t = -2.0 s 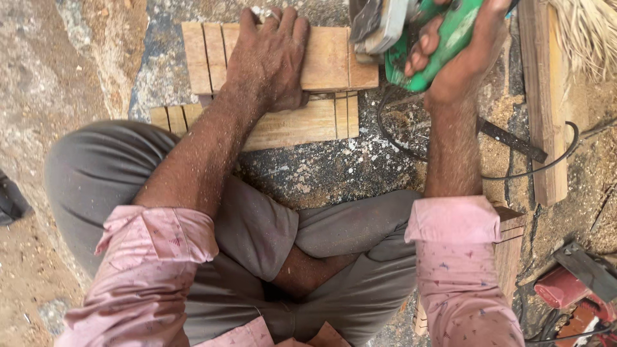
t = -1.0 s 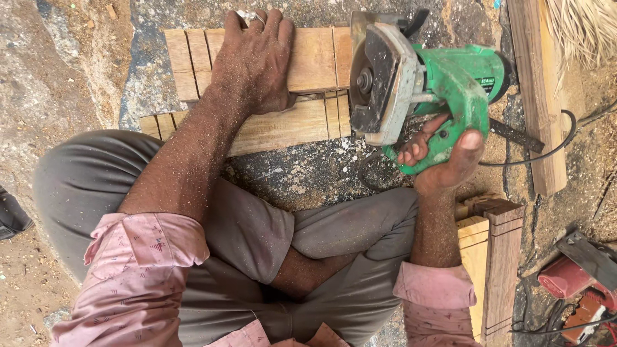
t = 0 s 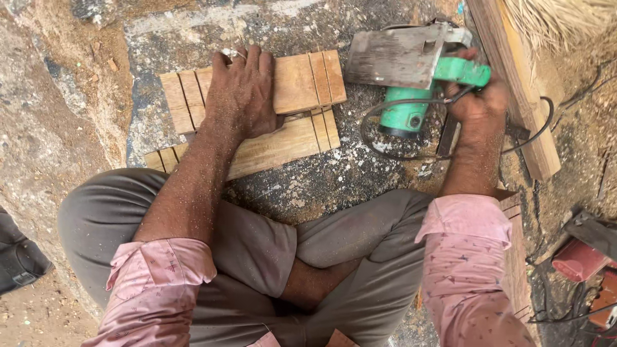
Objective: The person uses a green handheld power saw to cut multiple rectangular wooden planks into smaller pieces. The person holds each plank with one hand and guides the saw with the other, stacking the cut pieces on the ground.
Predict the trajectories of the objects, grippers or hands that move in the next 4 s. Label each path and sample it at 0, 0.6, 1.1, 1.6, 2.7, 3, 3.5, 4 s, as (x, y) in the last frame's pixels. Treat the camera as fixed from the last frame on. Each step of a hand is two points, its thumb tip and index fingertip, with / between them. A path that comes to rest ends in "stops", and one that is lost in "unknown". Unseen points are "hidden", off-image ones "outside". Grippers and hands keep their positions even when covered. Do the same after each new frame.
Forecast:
green handheld power saw: (413, 77) (428, 80) stops
orange-tan grooved plank: (254, 91) (254, 87) (255, 85) (254, 88) outside (239, 103) (271, 137) hidden
dark brown grooved plank: hidden hidden (298, 114) (338, 77) outside (279, 88) (281, 138) hidden
pale beige grooved plank: hidden hidden hidden hidden (364, 177) (401, 169) (320, 134) (242, 74)
left hand: (280, 121)/(258, 60) (273, 122)/(263, 61) (270, 120)/(261, 56) (259, 126)/(267, 64) (144, 13)/outside (230, 82)/(262, 69) (267, 113)/(297, 111) (205, 77)/(240, 63)
right hand: (482, 58)/(464, 45) (427, 172)/(409, 165) (333, 157)/(349, 138) (360, 154)/(366, 156) (348, 186)/(371, 161) (472, 146)/(422, 134) (361, 121)/(319, 117) (247, 49)/(244, 40)

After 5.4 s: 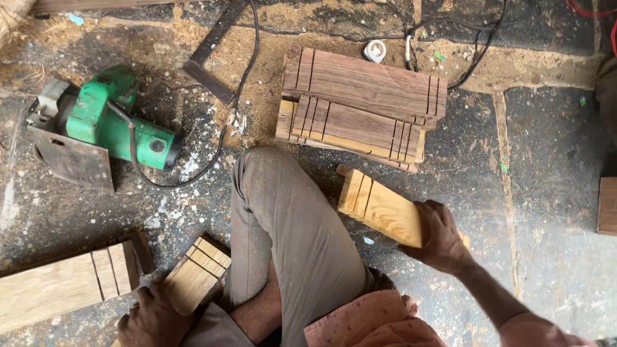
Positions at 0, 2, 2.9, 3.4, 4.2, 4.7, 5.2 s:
pale yellow grooved plank: (188, 284) (174, 310) (317, 121) (383, 158) (366, 154) stops
bright yellow grooved plank: (397, 214) (397, 228) (425, 138) (359, 133) (368, 129) (373, 138) (373, 138)
purplish brown grooved plank: (368, 85) (368, 85) (368, 85) (372, 95) (392, 94) (398, 103) (398, 103)
small wooden-handled tool: (344, 171) (344, 171) (344, 171) hidden hidden (371, 178) (313, 287)
left hand: (196, 298)/(155, 275) (186, 324)/outside (361, 157)/(343, 151) (338, 154)/(346, 156) (356, 137)/(353, 147) (299, 233)/(317, 206) (310, 329)/(283, 292)
right hand: (402, 252)/(413, 199) (381, 254)/(387, 197) (413, 171)/(417, 121) (373, 54)/(374, 59) (377, 64)/(387, 81) (375, 184)/(380, 168) (342, 276)/(325, 260)

